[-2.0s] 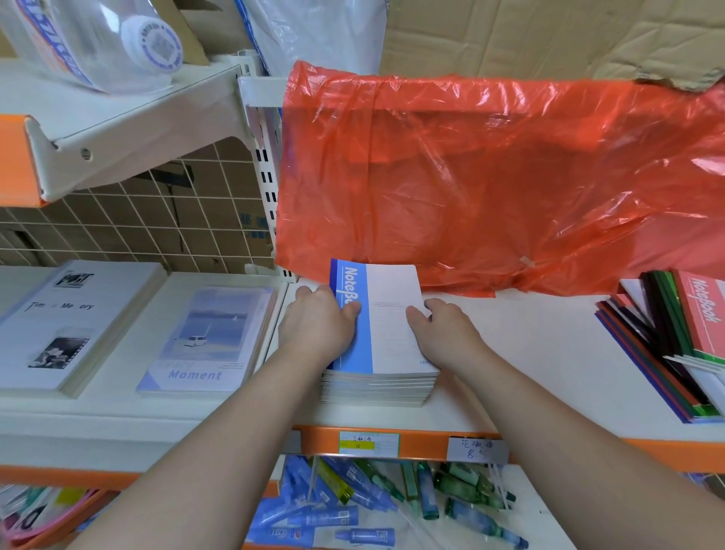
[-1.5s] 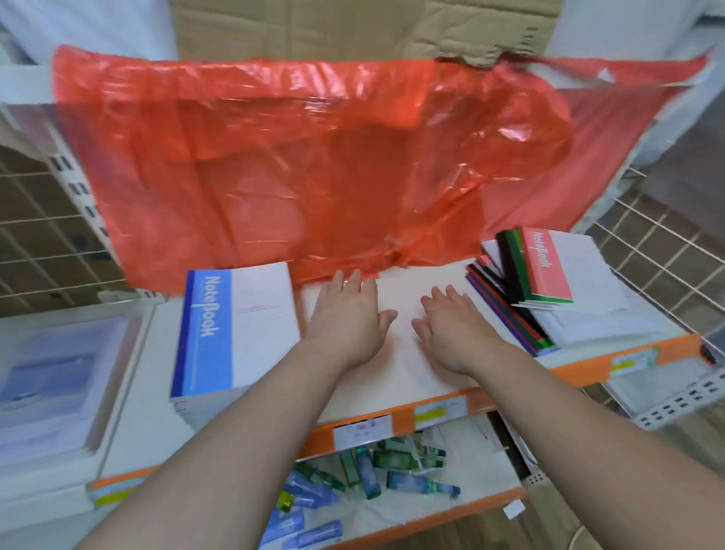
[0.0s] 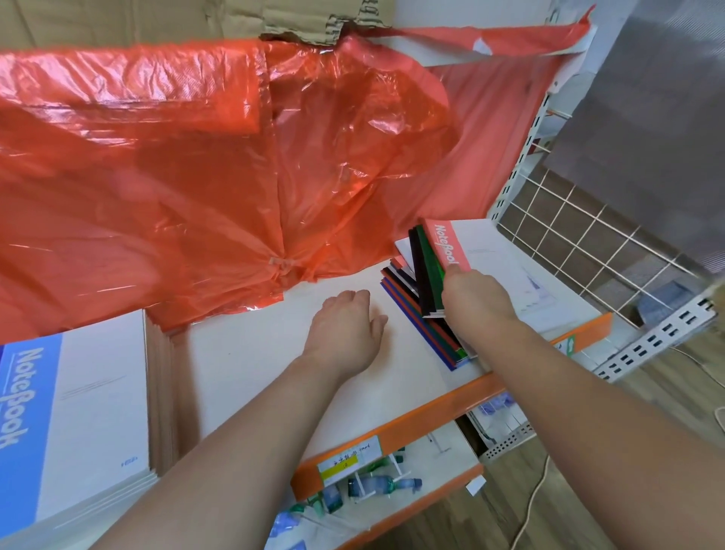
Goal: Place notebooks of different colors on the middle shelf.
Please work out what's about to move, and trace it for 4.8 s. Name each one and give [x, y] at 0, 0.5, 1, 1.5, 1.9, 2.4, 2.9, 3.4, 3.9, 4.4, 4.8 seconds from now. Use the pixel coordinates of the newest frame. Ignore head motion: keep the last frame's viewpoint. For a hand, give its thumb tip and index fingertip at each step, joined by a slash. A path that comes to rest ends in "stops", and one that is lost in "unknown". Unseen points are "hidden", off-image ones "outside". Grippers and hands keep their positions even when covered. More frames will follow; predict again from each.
pink and white notebook: [473, 259] [374, 301] [372, 306] [359, 321] [359, 322] [348, 320] [350, 333] [332, 334] [328, 350] hidden hidden
green and white notebook: hidden [475, 262] [459, 258] [369, 301] [371, 306] [367, 318] [362, 331] hidden hidden hidden hidden
green and white notebook: hidden hidden hidden [469, 264] [468, 262] [369, 296] [363, 312] hidden hidden hidden hidden
gray and white notebook: hidden hidden hidden hidden hidden [466, 270] [469, 266] [358, 299] [353, 317] [325, 324] [321, 322]
left hand: [380, 310]/[365, 296] [349, 313]/[363, 295] [340, 311]/[350, 292] [337, 310]/[343, 291] [336, 312]/[342, 294] [340, 308]/[344, 299] [332, 323]/[335, 304] [327, 313]/[331, 302] [317, 345]/[318, 319] [301, 331]/[292, 305] [292, 331]/[290, 309]
right hand: [464, 295]/[458, 278] [414, 299]/[417, 293] [452, 296]/[447, 285] [398, 300]/[400, 289] [456, 306]/[451, 296] [340, 349]/[349, 344] [434, 304]/[454, 300] [352, 358]/[359, 356] [385, 316]/[378, 326] [354, 316]/[354, 298] [352, 327]/[347, 315]

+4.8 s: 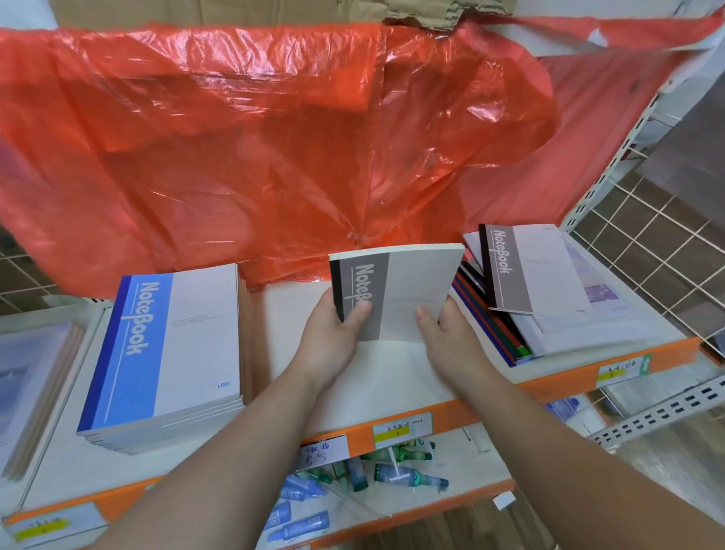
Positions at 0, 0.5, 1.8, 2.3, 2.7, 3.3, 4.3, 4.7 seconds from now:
gray and white notebook: [397, 294] [394, 281] [166, 334] [169, 336] [171, 338] stops
left hand: [365, 301]/[365, 280] [360, 287]/[356, 271] [127, 326]/[116, 335] [123, 329]/[112, 336] [121, 333]/[115, 346] [173, 305]/[155, 295] [430, 313]/[407, 292] [434, 308]/[413, 286]
right hand: [420, 306]/[416, 294] [419, 303]/[416, 293] [210, 322]/[219, 318] [208, 329]/[223, 319] [209, 330]/[230, 326] [260, 313]/[282, 295] [482, 307]/[503, 286] [494, 299]/[505, 295]

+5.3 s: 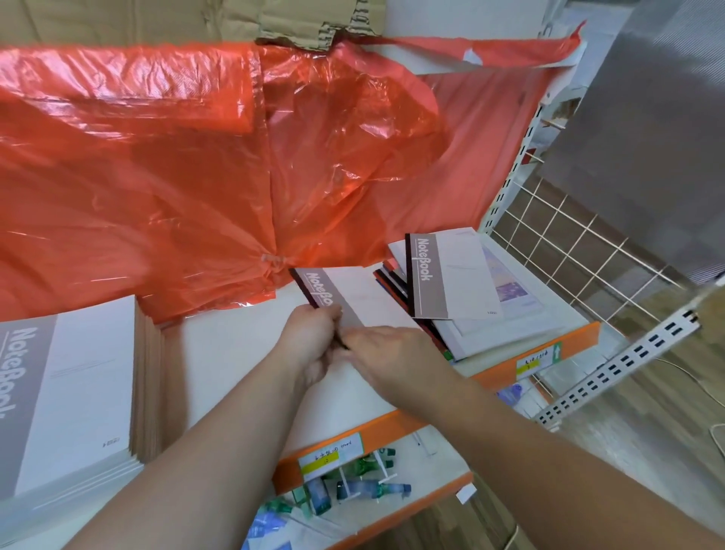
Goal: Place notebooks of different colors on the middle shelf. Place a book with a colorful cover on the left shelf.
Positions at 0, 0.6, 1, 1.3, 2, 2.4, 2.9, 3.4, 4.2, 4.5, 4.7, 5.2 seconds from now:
gray and white notebook: [353, 302] [347, 322] [341, 333] [343, 325] hidden hidden hidden hidden hidden hidden hidden hidden
gray and white notebook: [452, 273] [442, 270] [348, 311] [355, 313] [333, 294] [330, 294] [200, 305] [50, 376] [65, 385] [67, 385] [64, 387] [73, 380]
left hand: [340, 310]/[353, 309] [318, 321]/[326, 318] [325, 315]/[334, 312] [323, 318]/[334, 307] [295, 312]/[295, 288] [290, 318]/[294, 301] [124, 318]/[135, 316] outside outside outside outside [249, 334]/[226, 285]
right hand: [350, 352]/[350, 342] [436, 316]/[422, 299] [346, 353]/[343, 340] [395, 313]/[395, 293] [364, 299]/[357, 281] [363, 307]/[354, 296] [256, 293]/[244, 277] [109, 345]/[118, 343] [110, 356]/[137, 346] [110, 358]/[141, 343] [101, 362]/[138, 359] [292, 334]/[309, 301]

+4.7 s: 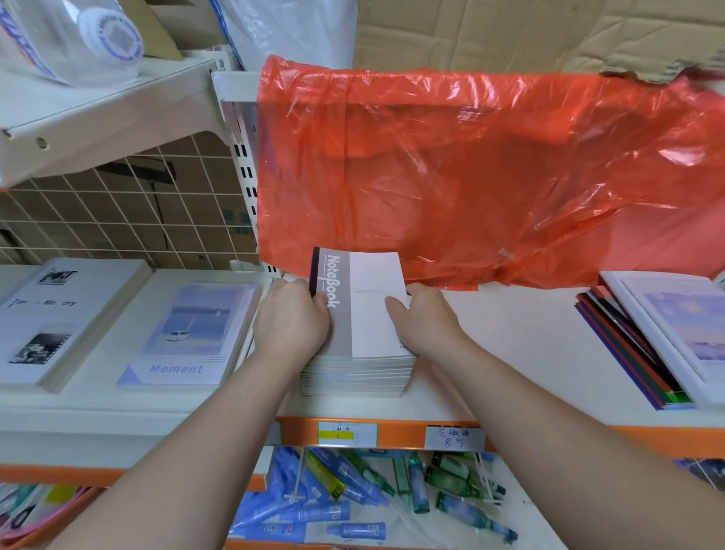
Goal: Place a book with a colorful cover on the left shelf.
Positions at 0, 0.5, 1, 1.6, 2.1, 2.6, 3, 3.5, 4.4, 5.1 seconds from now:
book with colorful purple cover: [689, 325] [689, 325] [689, 325] [689, 325] [696, 328] [706, 311] [575, 299] [308, 282] [193, 318] [218, 326]
left hand: [316, 289]/[304, 302] [511, 306]/[491, 264] [639, 351]/[610, 308] [668, 328]/[655, 337] [702, 338]/[705, 339] [706, 320]/[703, 311] [576, 312]/[586, 308] [250, 311]/[260, 310] [128, 336]/[109, 349] [160, 333]/[144, 338]
right hand: [389, 295]/[398, 302] [528, 321]/[540, 299] [676, 363]/[690, 341] outside outside outside [645, 312]/[635, 324] [343, 295]/[339, 313] [202, 324]/[208, 330] [225, 330]/[239, 338]

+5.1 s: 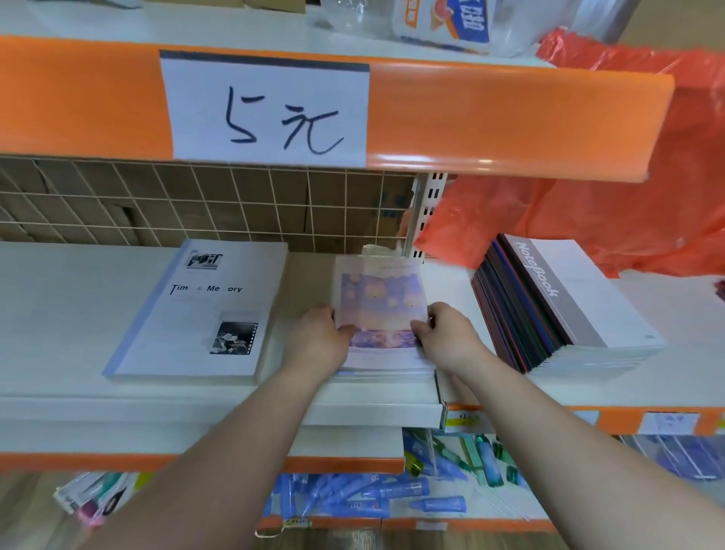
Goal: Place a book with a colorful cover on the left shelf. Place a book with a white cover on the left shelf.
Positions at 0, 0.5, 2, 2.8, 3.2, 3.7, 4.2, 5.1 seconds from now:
left hand: [353, 321]/[338, 327] [352, 323]/[332, 326] [379, 318]/[362, 281] [605, 306]/[573, 266] outside outside outside outside
right hand: [415, 318]/[425, 326] [411, 321]/[425, 325] [402, 324]/[410, 292] [626, 306]/[629, 275] outside outside outside outside

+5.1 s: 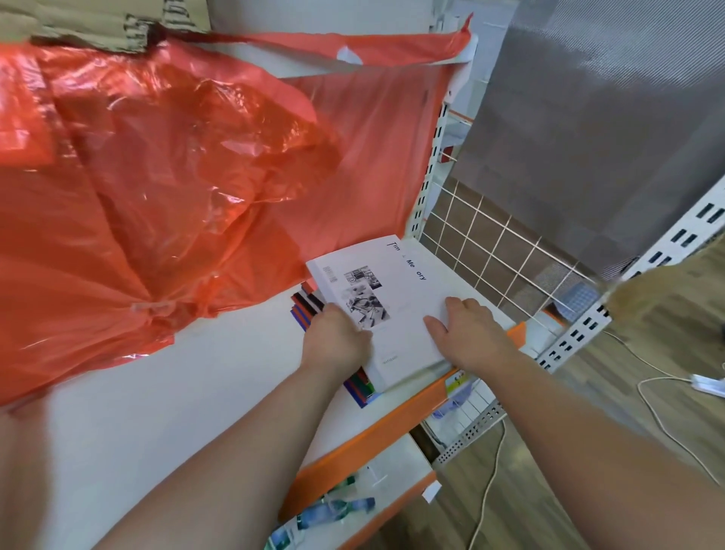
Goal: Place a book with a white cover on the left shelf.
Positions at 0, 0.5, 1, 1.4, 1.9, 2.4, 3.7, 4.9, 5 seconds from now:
white book with black-and-white photos: [387, 306] [390, 310] [375, 326] [286, 368] [27, 508] outside hidden outside outside
left hand: [363, 331]/[345, 334] [355, 321]/[353, 313] [320, 344]/[316, 338] [207, 414]/[204, 401] outside unknown
right hand: [429, 315]/[449, 304] [438, 300]/[455, 302] [425, 323]/[424, 340] [343, 364]/[333, 376] [76, 545]/outside outside unknown

